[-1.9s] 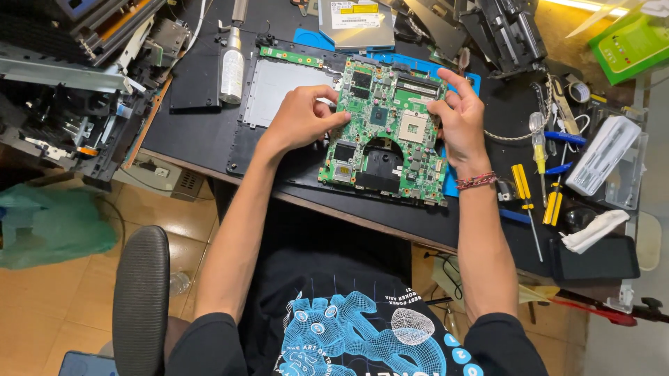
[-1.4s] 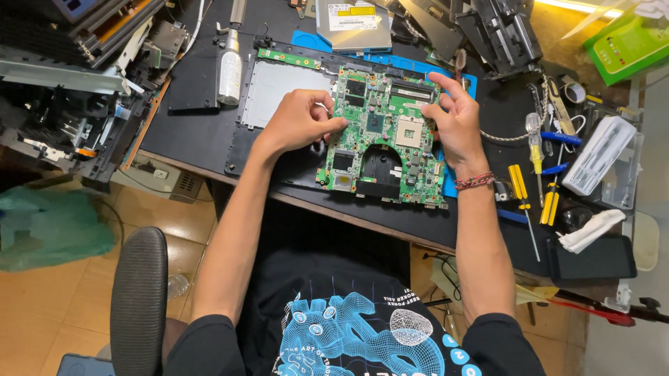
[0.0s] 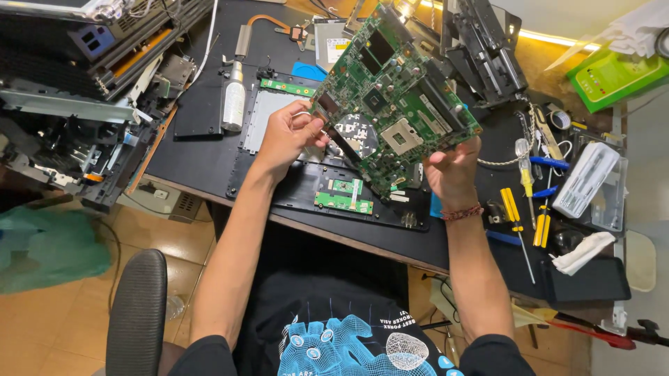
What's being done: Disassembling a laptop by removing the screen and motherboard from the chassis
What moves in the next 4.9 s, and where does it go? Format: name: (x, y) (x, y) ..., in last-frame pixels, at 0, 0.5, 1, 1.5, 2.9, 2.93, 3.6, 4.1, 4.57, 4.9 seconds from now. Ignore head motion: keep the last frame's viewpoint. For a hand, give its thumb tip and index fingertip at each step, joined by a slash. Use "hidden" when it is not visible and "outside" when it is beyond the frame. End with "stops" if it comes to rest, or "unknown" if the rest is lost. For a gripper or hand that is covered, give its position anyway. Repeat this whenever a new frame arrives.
green laptop motherboard: (392, 102) (388, 106) (384, 114) (381, 117) (368, 130) (369, 130) (363, 127) (354, 149) (373, 122) (371, 117)
left hand: (323, 119)/(321, 112) (322, 123)/(321, 117) (322, 123)/(318, 118) (322, 124)/(320, 119) (325, 123)/(323, 117) (324, 120)/(323, 116) (331, 54)/(341, 59) (364, 77)/(363, 85) (321, 91)/(305, 66) (322, 109)/(314, 82)
right hand: (427, 152)/(446, 112) (430, 160)/(459, 136) (423, 180)/(441, 151) (417, 182)/(423, 159) (404, 197)/(414, 188) (406, 195)/(416, 183) (485, 120)/(432, 116) (404, 148)/(394, 124) (424, 133)/(423, 111) (421, 135)/(423, 111)

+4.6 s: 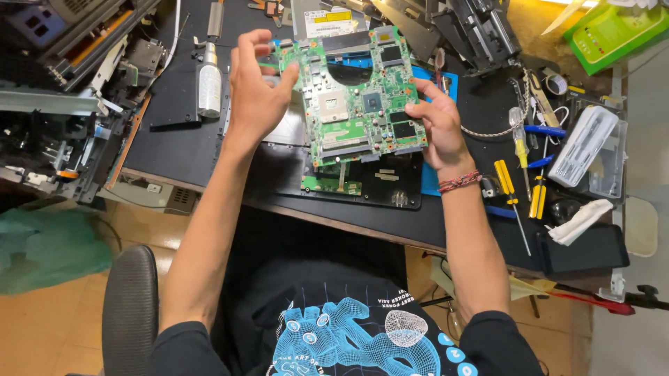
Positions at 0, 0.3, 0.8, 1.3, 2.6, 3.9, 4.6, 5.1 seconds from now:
green laptop motherboard: (353, 97) (351, 93) (350, 122) (351, 130) (379, 93) (337, 87) (368, 103) (363, 130)
left hand: (294, 67)/(275, 40) (298, 87)/(287, 58) (302, 97)/(298, 83) (306, 102)/(296, 91) (388, 105)/(338, 62) (340, 90)/(379, 90) (295, 90)/(304, 86) (303, 152)/(300, 135)
right hand: (408, 106)/(408, 82) (405, 109)/(406, 83) (394, 116)/(413, 116) (392, 129)/(414, 123) (469, 90)/(410, 64) (410, 88)/(406, 86) (444, 85)/(445, 89) (426, 102)/(428, 102)

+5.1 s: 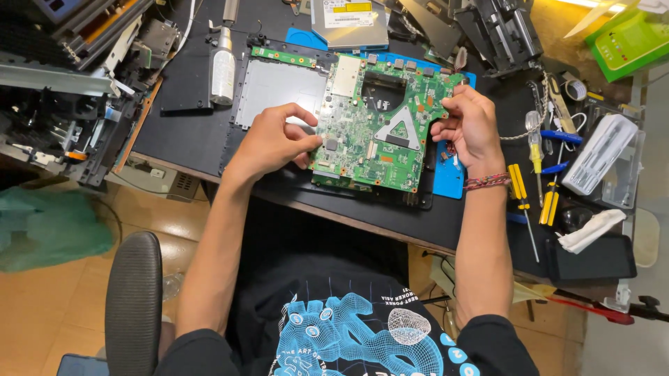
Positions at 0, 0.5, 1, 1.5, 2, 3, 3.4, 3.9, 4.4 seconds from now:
green laptop motherboard: (380, 125) (385, 133) (385, 133) (383, 139) (383, 141) (380, 141) (382, 140) (385, 140) (394, 121)
left hand: (319, 145)/(316, 126) (327, 160)/(326, 143) (323, 161)/(328, 142) (321, 164)/(325, 144) (321, 164)/(326, 142) (326, 168)/(325, 141) (326, 165)/(326, 138) (339, 153)/(329, 136) (337, 119)/(332, 123)
right hand: (446, 101)/(447, 100) (450, 109)/(450, 111) (451, 112)/(451, 114) (447, 116)/(447, 119) (444, 118)/(443, 119) (438, 119)/(443, 116) (436, 117)/(446, 115) (446, 114)/(451, 114) (468, 83)/(473, 92)

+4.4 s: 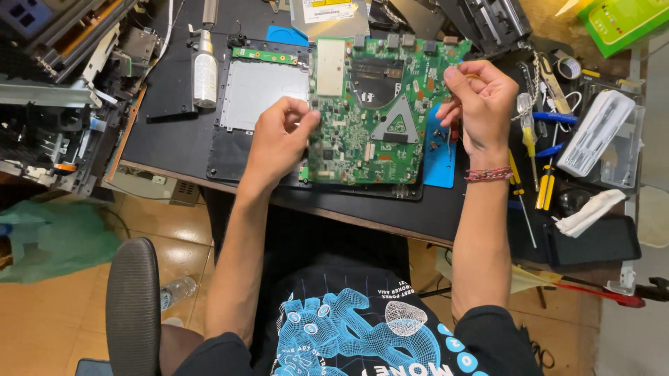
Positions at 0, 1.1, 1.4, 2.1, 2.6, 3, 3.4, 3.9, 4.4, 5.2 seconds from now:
green laptop motherboard: (373, 113) (326, 105) (332, 108) (348, 91) (357, 81) (360, 81) (362, 85) (363, 89) (352, 94) (378, 99)
left hand: (316, 115)/(311, 119) (370, 135)/(366, 149) (370, 139)/(369, 153) (308, 129)/(319, 115) (263, 105)/(295, 115) (303, 114)/(296, 130) (305, 121)/(304, 136) (302, 128)/(313, 126) (292, 129)/(298, 117) (201, 138)/(185, 126)
right hand: (445, 69)/(452, 78) (414, 80)/(410, 65) (400, 87)/(399, 67) (430, 67)/(429, 53) (444, 59)/(443, 39) (443, 55)/(442, 39) (442, 57)/(442, 41) (452, 59)/(447, 51) (431, 65)/(428, 57) (441, 69)/(440, 52)

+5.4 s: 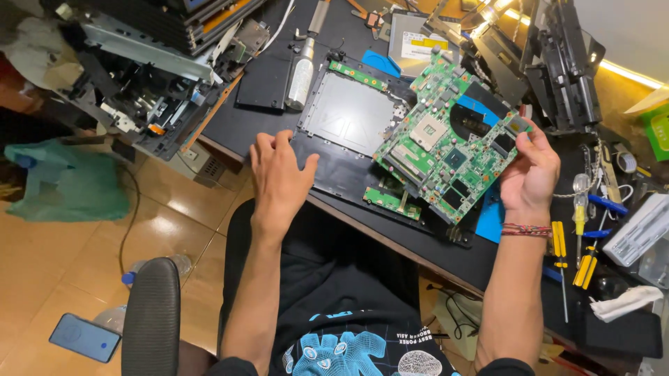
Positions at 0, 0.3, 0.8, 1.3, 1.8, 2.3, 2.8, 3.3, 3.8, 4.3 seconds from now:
green laptop motherboard: (447, 141) (437, 140) (469, 135) (583, 150) (637, 158) (635, 165) (599, 153) (560, 151) (483, 147) (479, 138)
black laptop chassis with silver plate: (387, 154) (386, 153) (397, 137) (414, 96) (406, 118) (394, 148) (397, 158) (391, 156) stops
left hand: (314, 157)/(290, 136) (315, 143)/(293, 133) (394, 194)/(365, 154) (369, 41)/(358, 42) (475, 15)/(448, 37) (497, 101)/(451, 98) (486, 116)/(451, 105) (433, 98)/(440, 87) (392, 156)/(399, 129) (386, 154)/(391, 155)
right hand: (520, 137)/(523, 121) (513, 134)/(514, 121) (536, 137)/(537, 122) (620, 156)/(604, 149) (636, 173)/(632, 169) (627, 178)/(639, 150) (630, 165)/(616, 150) (614, 154)/(602, 142) (559, 135)/(565, 120) (556, 137)/(564, 122)

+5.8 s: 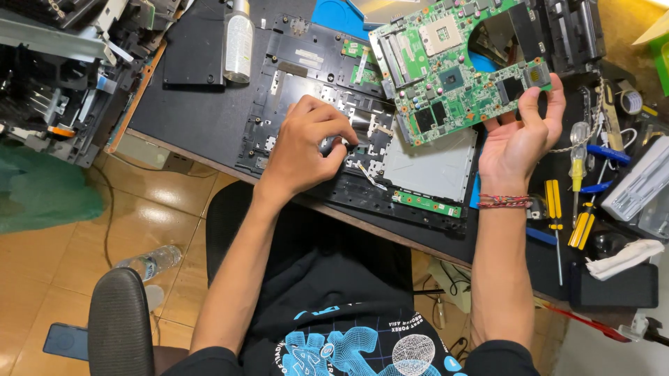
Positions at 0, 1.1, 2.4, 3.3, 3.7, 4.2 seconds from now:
green laptop motherboard: (456, 61) (417, 62) (371, 53) (373, 70) (390, 41) (430, 136)
left hand: (337, 143)/(352, 145) (353, 125)/(350, 107) (293, 93)/(298, 82) (274, 83)/(288, 70) (318, 95)/(317, 77) (283, 89)/(313, 71)
right hand: (529, 88)/(551, 75) (496, 91)/(509, 79) (444, 114)/(464, 80) (449, 152)/(463, 111) (474, 132)/(512, 53) (505, 100)/(499, 57)

